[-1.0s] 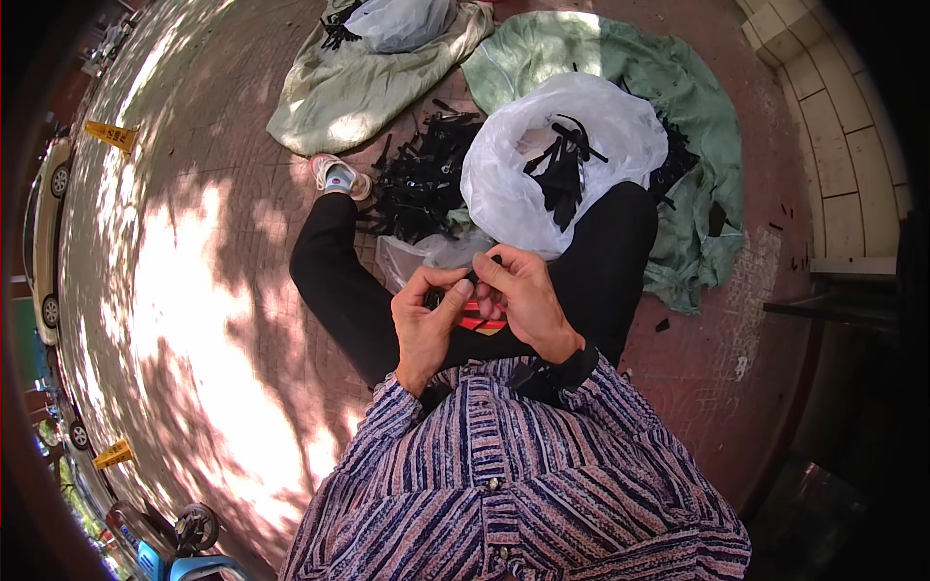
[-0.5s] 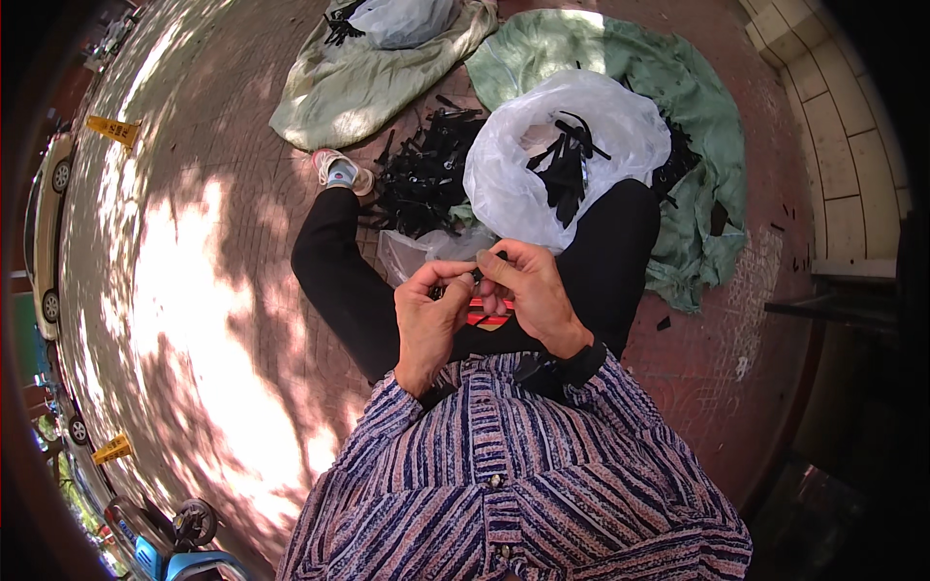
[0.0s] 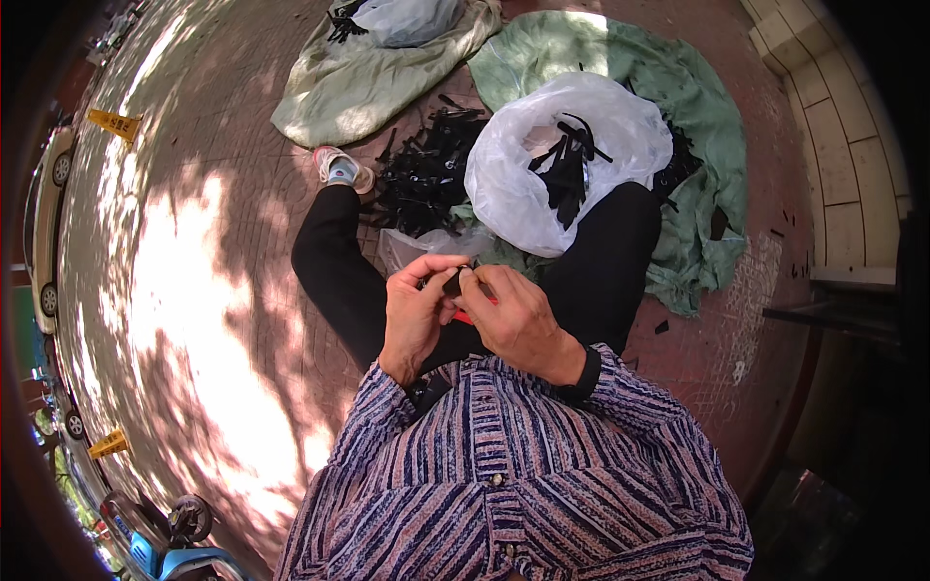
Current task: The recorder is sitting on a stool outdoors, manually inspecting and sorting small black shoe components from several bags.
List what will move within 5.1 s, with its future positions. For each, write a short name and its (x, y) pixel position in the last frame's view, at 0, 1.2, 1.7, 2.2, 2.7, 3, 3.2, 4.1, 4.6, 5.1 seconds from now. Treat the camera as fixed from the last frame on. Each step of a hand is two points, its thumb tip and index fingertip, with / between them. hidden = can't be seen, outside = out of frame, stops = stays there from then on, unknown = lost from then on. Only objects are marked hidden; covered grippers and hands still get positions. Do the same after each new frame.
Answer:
black strap with metal buckle: (456, 282) (460, 285) (484, 284) (474, 263) (464, 245) (460, 235) hidden hidden hidden hidden
black strap: hidden hidden hidden hidden hidden (576, 125) (578, 133) (512, 248) (486, 295) (465, 293)
small metal buckle: hidden hidden hidden hidden hidden hidden (403, 262) (468, 279) (465, 284) (445, 302)
left hand: (454, 274)/(462, 262) (478, 295)/(478, 282) (480, 293)/(477, 278) (487, 304)/(486, 290) (465, 273)/(482, 282) (416, 235)/(429, 239) (408, 250)/(413, 242) (461, 273)/(471, 260) (458, 282)/(467, 267) (477, 306)/(481, 288)
right hand: (467, 300)/(469, 279) (479, 285)/(464, 281) (487, 266)/(481, 277) (486, 287)/(490, 293) (479, 279)/(491, 304) (539, 199)/(536, 198) (591, 148)/(593, 142) (524, 266)/(519, 252) (497, 303)/(489, 295) (485, 299)/(481, 286)

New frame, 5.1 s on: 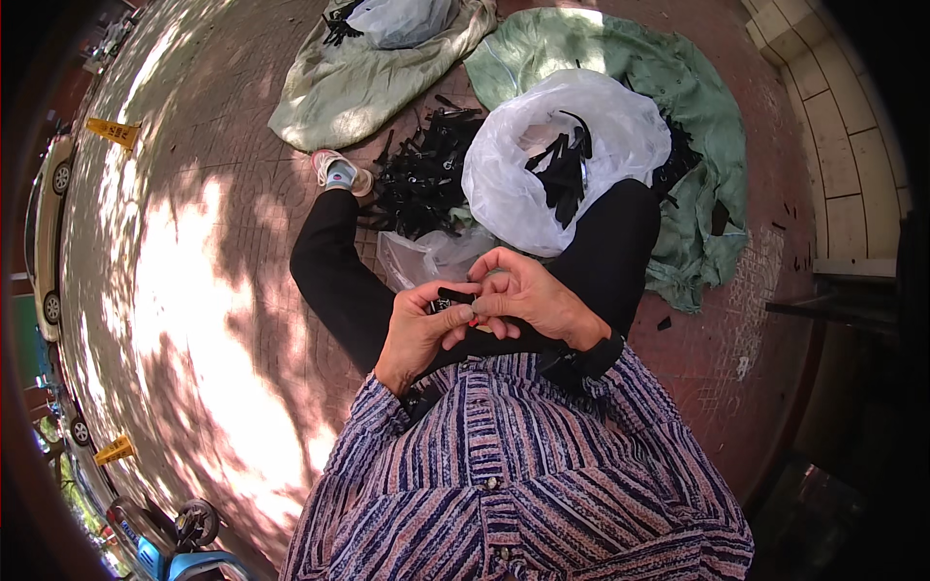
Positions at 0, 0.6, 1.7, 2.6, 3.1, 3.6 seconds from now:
black strap: (456, 296) (451, 286) (478, 276) (447, 293) (476, 307) (443, 285)
small metal buckle: (440, 305) (464, 286) (469, 290) (467, 301) (466, 307) (464, 287)
left hand: (472, 308)/(475, 290) (470, 293)/(465, 282) (460, 281)/(465, 271) (447, 279)/(456, 270) (454, 303)/(463, 292) (458, 291)/(461, 273)
right hand: (479, 301)/(476, 288) (477, 280)/(489, 262) (476, 262)/(474, 277) (459, 316)/(460, 288) (480, 315)/(472, 281) (477, 296)/(471, 268)

